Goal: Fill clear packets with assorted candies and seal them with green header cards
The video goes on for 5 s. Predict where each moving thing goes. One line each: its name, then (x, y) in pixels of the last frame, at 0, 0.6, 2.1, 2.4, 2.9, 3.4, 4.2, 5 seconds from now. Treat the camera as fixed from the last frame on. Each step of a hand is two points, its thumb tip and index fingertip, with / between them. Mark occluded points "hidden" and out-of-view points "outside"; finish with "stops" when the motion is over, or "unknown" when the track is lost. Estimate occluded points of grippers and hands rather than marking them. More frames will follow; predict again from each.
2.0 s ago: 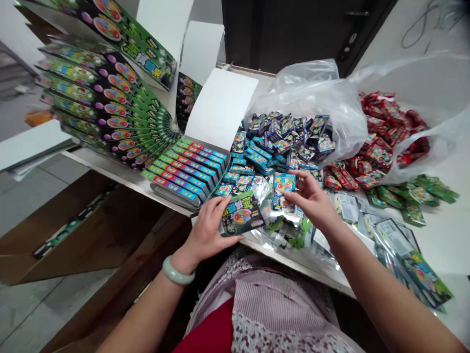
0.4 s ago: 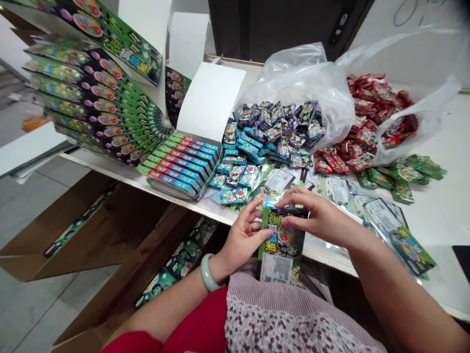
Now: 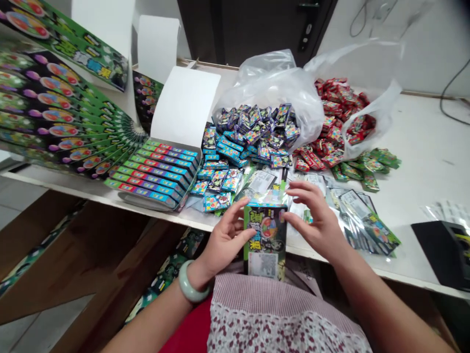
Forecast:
green and black printed candy box: (264, 242) (274, 238) (278, 239) (277, 234) (281, 232) (282, 236) (276, 244) (133, 141)
left hand: (255, 233)/(249, 202) (254, 203)/(253, 202) (260, 213)/(263, 210) (258, 206)/(259, 203) (262, 206)/(263, 203) (272, 209)/(273, 208) (278, 242)/(274, 222) (143, 188)/(149, 176)
right hand: (286, 217)/(284, 203) (287, 208)/(288, 206) (295, 217)/(289, 212) (341, 202)/(336, 200) (341, 203)/(342, 207) (282, 202)/(288, 207) (276, 204)/(276, 214) (163, 144)/(153, 128)

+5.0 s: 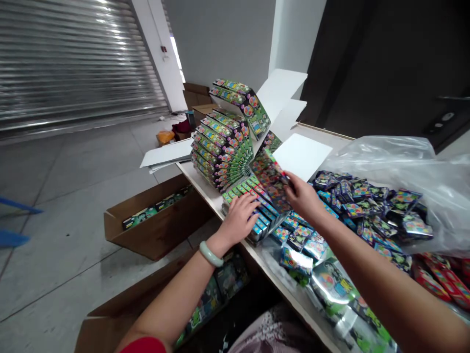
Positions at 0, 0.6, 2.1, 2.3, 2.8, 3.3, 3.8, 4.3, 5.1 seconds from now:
green and black printed candy box: (270, 178) (265, 186) (279, 184) stops
green and black printed candy box: (336, 288) (336, 288) (412, 297) (428, 309) (417, 294) (378, 283) outside outside outside
left hand: (257, 212)/(262, 204) (261, 211)/(261, 202) (392, 268)/(399, 273) (411, 288)/(425, 289) (381, 269)/(386, 263) (381, 273)/(369, 263) (376, 309)/(363, 267) (402, 343)/(401, 315) (436, 338)/(428, 333)
right hand: (287, 187)/(282, 172) (267, 196)/(261, 190) (459, 298)/(459, 301) (469, 317)/(445, 309) outside (390, 317)/(389, 313) outside/(414, 343) outside outside

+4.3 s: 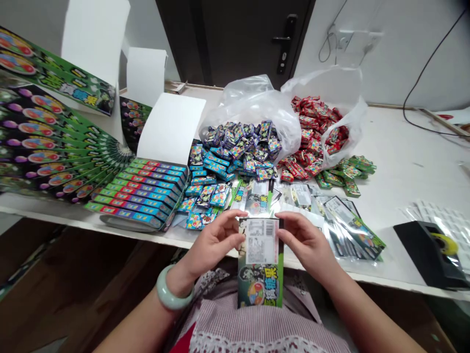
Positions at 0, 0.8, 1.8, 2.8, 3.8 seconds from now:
green and black printed candy box: (261, 261) (260, 263) (260, 271) (265, 256) (264, 259)
left hand: (245, 236)/(248, 217) (252, 221)/(249, 221) (248, 239)/(249, 237) (253, 217)/(255, 218) (264, 223)/(259, 222)
right hand: (279, 232)/(274, 220) (269, 221)/(272, 220) (278, 237)/(275, 235) (316, 209)/(317, 213) (263, 214)/(268, 217)

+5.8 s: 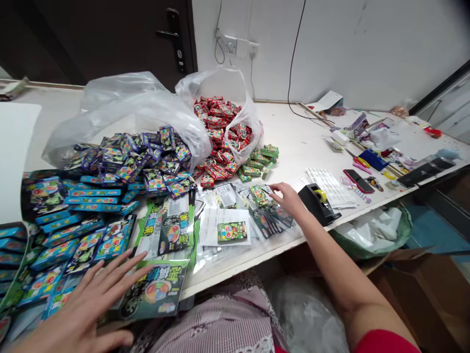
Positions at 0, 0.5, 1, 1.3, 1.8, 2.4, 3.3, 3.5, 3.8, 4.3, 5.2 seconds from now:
green and black printed candy box: (151, 290) (146, 280) (158, 253) (160, 265) (149, 262) (128, 262) (147, 258) (147, 255) (151, 264) (148, 267) (136, 266)
green candy packet: (261, 196) (255, 192) (195, 250) (194, 249) hidden hidden hidden hidden hidden hidden hidden
red candy packet: hidden hidden hidden hidden hidden (201, 174) (225, 191) (212, 194) (183, 246) (175, 248) hidden
left hand: (128, 317)/(150, 268) (131, 299)/(143, 249) (153, 288)/(142, 233) (157, 300)/(153, 239) (154, 283)/(140, 236) (136, 283)/(112, 238) (148, 282)/(132, 235) (151, 279)/(131, 232) (152, 292)/(139, 238) (146, 305)/(134, 249) (143, 293)/(117, 245)
right hand: (268, 199)/(264, 189) (255, 206)/(247, 185) (206, 263)/(177, 242) (204, 265)/(175, 240) (173, 263)/(159, 240) (202, 179)/(205, 179) (223, 198)/(224, 183) (213, 209)/(207, 188) (198, 260)/(170, 243) (188, 261)/(161, 241) (174, 212)/(165, 203)

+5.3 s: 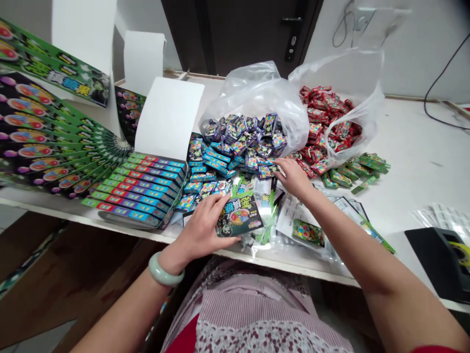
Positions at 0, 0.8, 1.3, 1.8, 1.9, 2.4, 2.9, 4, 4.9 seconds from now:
green and black printed candy box: (239, 215) (224, 208) (211, 211) (210, 215) (214, 214) (228, 221) (217, 217) (212, 220) (229, 223)
purple candy packet: (268, 171) (273, 178) (260, 189) (255, 194) (248, 205) (251, 212) hidden hidden hidden
blue candy packet: hidden hidden hidden hidden hidden hidden hidden (260, 192) (255, 214)
left hand: (237, 237)/(233, 195) (225, 228)/(216, 189) (214, 231)/(203, 194) (211, 237)/(200, 197) (215, 238)/(206, 196) (227, 244)/(220, 200) (218, 238)/(209, 200) (213, 241)/(206, 202) (229, 246)/(222, 203)
right hand: (272, 176)/(268, 167) (273, 186)/(272, 171) (263, 204)/(254, 186) (251, 209)/(239, 179) (254, 223)/(235, 192) (250, 239)/(233, 197) (255, 186)/(250, 180) (269, 199)/(261, 189) (252, 238)/(238, 202)

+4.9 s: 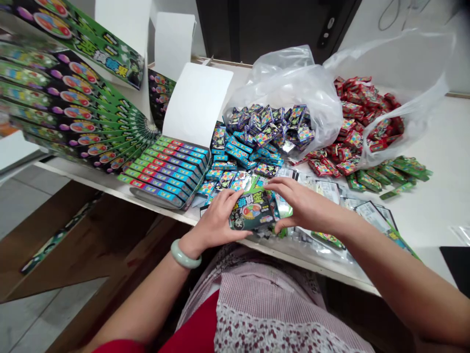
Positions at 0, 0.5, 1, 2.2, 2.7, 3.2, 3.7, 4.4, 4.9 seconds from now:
green and black printed candy box: (251, 211) (251, 229) (263, 248) (259, 254) (258, 253) (261, 254) (265, 248) (267, 244) (268, 249)
blue candy packet: (280, 205) (270, 196) (266, 204) hidden hidden hidden hidden hidden hidden
left hand: (249, 233)/(246, 191) (254, 220)/(248, 195) (255, 238)/(249, 205) (260, 217)/(256, 216) (256, 214)/(253, 221) (254, 226)/(256, 222) (255, 215)/(257, 213) (256, 210)/(256, 208) (264, 214)/(264, 215)
right hand: (274, 228)/(263, 191) (275, 208)/(270, 195) (283, 225)/(286, 210) (272, 223)/(276, 221) (273, 219)/(278, 229) (279, 227)/(276, 225) (287, 217)/(282, 209) (333, 206)/(334, 210) (277, 209)/(282, 215)

